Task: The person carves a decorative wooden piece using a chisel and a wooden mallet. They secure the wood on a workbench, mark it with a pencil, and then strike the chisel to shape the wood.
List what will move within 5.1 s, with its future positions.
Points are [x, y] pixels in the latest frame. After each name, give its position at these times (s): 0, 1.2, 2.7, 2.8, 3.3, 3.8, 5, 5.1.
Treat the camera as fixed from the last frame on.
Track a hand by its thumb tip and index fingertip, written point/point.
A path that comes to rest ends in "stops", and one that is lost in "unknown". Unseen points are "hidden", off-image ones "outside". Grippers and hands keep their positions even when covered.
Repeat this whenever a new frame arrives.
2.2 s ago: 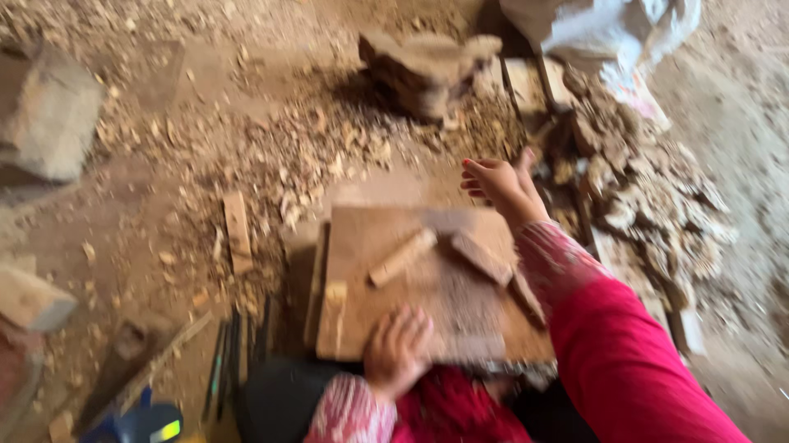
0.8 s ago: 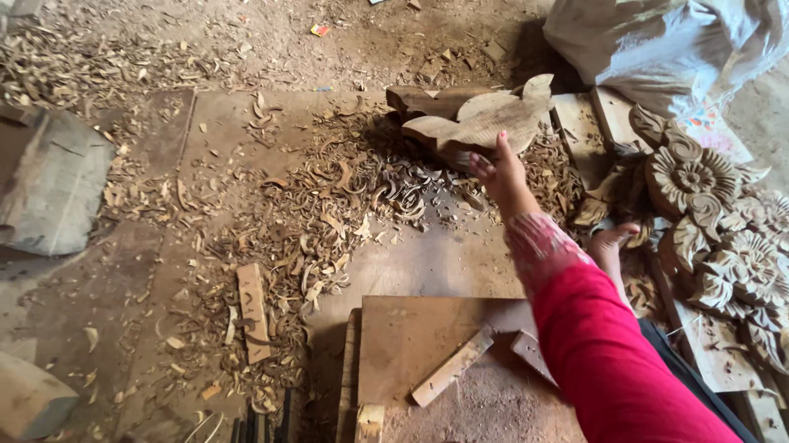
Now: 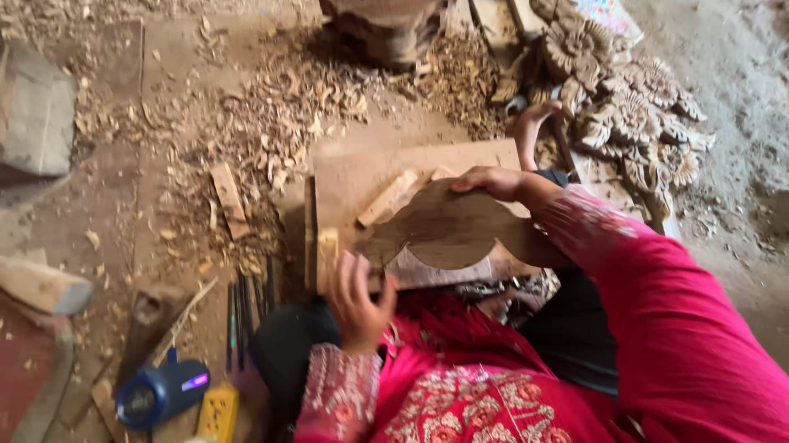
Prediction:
claw hammer with black grip: hidden [732, 343] [732, 343] [732, 343] [732, 343] [732, 343] [721, 331] [719, 328]
left hand: [388, 277]/[359, 259] [383, 274]/[369, 265] [379, 275]/[367, 262] [380, 276]/[368, 263] [388, 273]/[367, 254] [398, 234]/[381, 215] [398, 277]/[359, 249] [389, 291]/[349, 263]
right hand: [458, 183]/[452, 195] [533, 254]/[540, 231] [528, 252]/[538, 232] [528, 251]/[537, 231] [526, 247]/[534, 224] [495, 235]/[498, 203] [697, 335]/[707, 329] [699, 334]/[707, 329]

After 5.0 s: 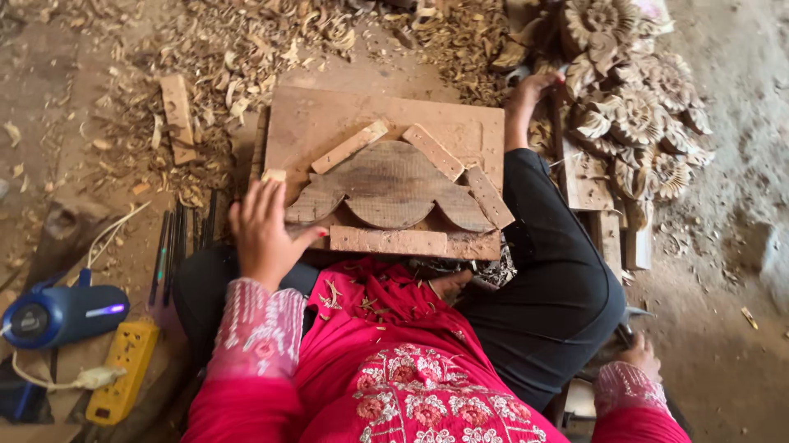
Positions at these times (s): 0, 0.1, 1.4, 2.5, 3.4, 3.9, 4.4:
claw hammer with black grip: [626, 335] [625, 332] [433, 251] [460, 200] [465, 213] [439, 217] [345, 213]
left hand: [321, 221]/[284, 183] [309, 234]/[271, 196] [364, 181]/[343, 156] [364, 183]/[345, 156] [325, 186]/[295, 155] [299, 195]/[277, 168] [290, 204]/[265, 181]
right hand: [605, 334]/[616, 331] [606, 334]/[616, 330] [448, 280]/[447, 253] [464, 223]/[456, 208] [473, 233]/[468, 212] [451, 242]/[449, 223] [360, 231]/[360, 205]

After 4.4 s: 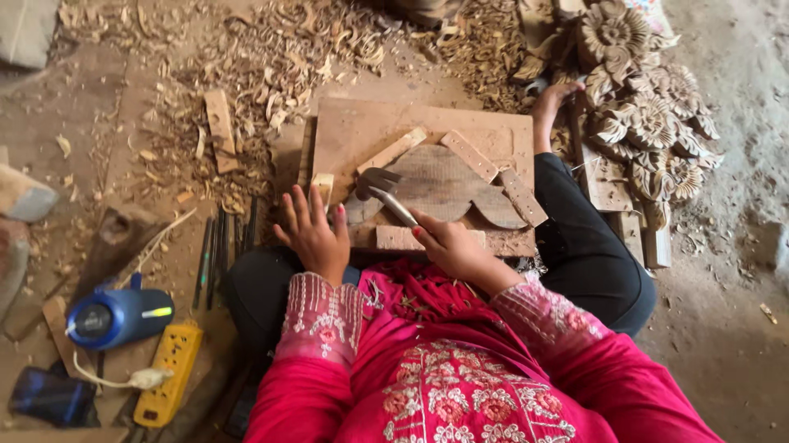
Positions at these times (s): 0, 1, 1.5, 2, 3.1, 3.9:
claw hammer with black grip: [401, 213] [688, 272] [677, 350] [660, 325] hidden hidden
thick wooden mallet: hidden hidden hidden hidden [562, 244] [531, 235]
left hand: [339, 208]/[314, 186] [371, 222]/[349, 193] [375, 232]/[351, 199] [378, 235]/[354, 201] [103, 283]/[94, 288] [194, 289]/[197, 288]
right hand: [414, 230]/[410, 207] [653, 286]/[646, 273] [651, 351]/[651, 352] [600, 304]/[610, 312] [553, 268]/[592, 238] [520, 269]/[566, 222]

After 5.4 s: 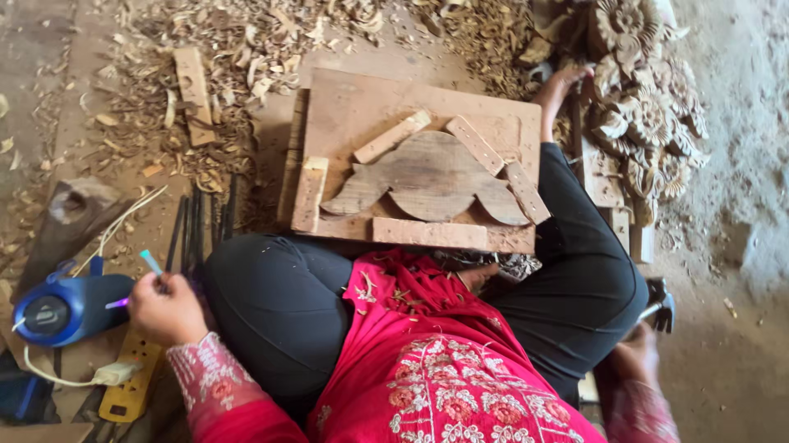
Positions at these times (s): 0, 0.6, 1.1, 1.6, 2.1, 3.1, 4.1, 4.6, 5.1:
thick wooden mallet: hidden hidden hidden hidden hidden hidden [645, 315] [650, 319] [638, 293]
teal and black pencil: [154, 267] [157, 260] [155, 261] [145, 264] [149, 239] [195, 244] stops
thin dark metal chisel: hidden hidden hidden hidden hidden hidden [478, 241] [481, 226] [487, 220]
left hand: [165, 278]/[158, 279] [164, 272]/[158, 272] [164, 274]/[156, 274] [157, 277]/[151, 274] [163, 254]/[153, 250] [185, 256]/[190, 262] [491, 284]/[504, 254] [502, 257]/[487, 251] [511, 239]/[498, 242]
right hand: [600, 328]/[633, 325] [580, 320]/[602, 320] [585, 316]/[601, 317] [623, 298]/[629, 298] [606, 259]/[621, 251] [580, 281]/[595, 281] [604, 333]/[683, 328] [610, 339]/[688, 333] [596, 318]/[686, 290]

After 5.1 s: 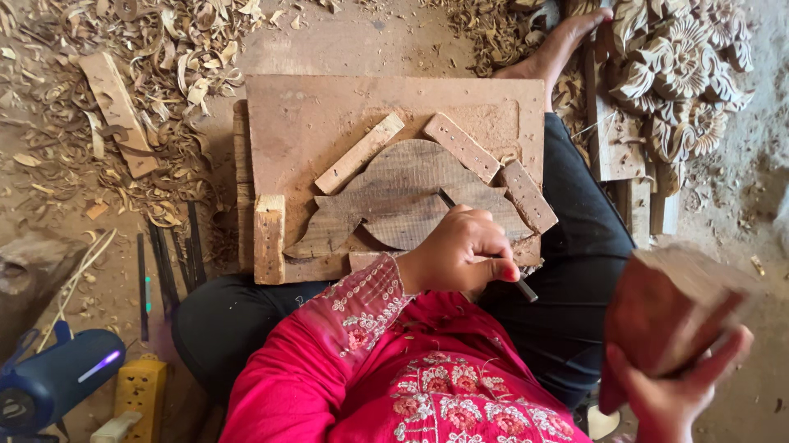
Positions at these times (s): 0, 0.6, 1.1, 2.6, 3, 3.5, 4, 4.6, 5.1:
thick wooden mallet: [668, 320] [572, 313] [601, 333] [581, 266] [647, 293] [613, 270] [601, 248] [630, 228] [593, 198]
thin dark metal chisel: [487, 246] [476, 230] [489, 235] [480, 208] [484, 206] [481, 200] [478, 189] [469, 177] [467, 167]
left hand: [517, 278]/[500, 272] [513, 269]/[500, 263] [518, 276]/[505, 263] [529, 240]/[507, 229] [526, 236]/[506, 227] [530, 222]/[507, 216] [539, 203]/[512, 201] [535, 181]/[510, 181] [534, 164]/[508, 166]
right hand: [612, 344]/[731, 324] [527, 355]/[622, 312] [524, 362]/[615, 322] [545, 325]/[616, 279] [592, 325]/[594, 269] [569, 313]/[598, 245] [582, 297]/[632, 225] [607, 259]/[621, 183] [588, 245]/[628, 166]

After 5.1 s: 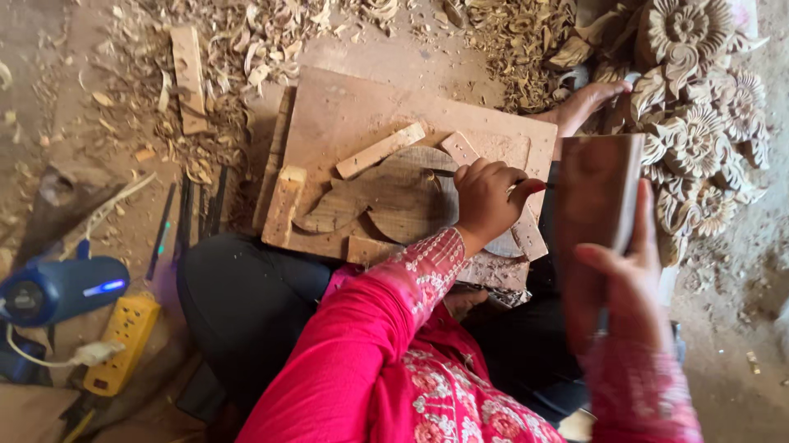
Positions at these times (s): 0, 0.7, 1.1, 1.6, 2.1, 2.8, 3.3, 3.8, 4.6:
thick wooden mallet: [597, 221] [648, 144] [666, 170] [653, 159] [621, 140] [583, 122] [649, 105] [647, 98] [576, 102]
thin dark metal chisel: [488, 180] [487, 145] [487, 139] [490, 149] [488, 138] [480, 138] [477, 126] [480, 123] [472, 127]
left hand: [548, 185]/[525, 185] [530, 135]/[512, 144] [496, 147]/[490, 147] [459, 156]/[466, 159] [455, 146]/[466, 151] [456, 149]/[469, 144] [463, 147]/[462, 132] [455, 148]/[463, 132] [450, 150]/[451, 137]
right hand: [586, 262]/[631, 199] [619, 181]/[699, 108] [628, 208]/[719, 154] [603, 188]/[699, 177] [584, 174]/[667, 139] [561, 181]/[620, 122] [619, 147]/[714, 112] [596, 156]/[680, 106] [574, 162]/[619, 97]

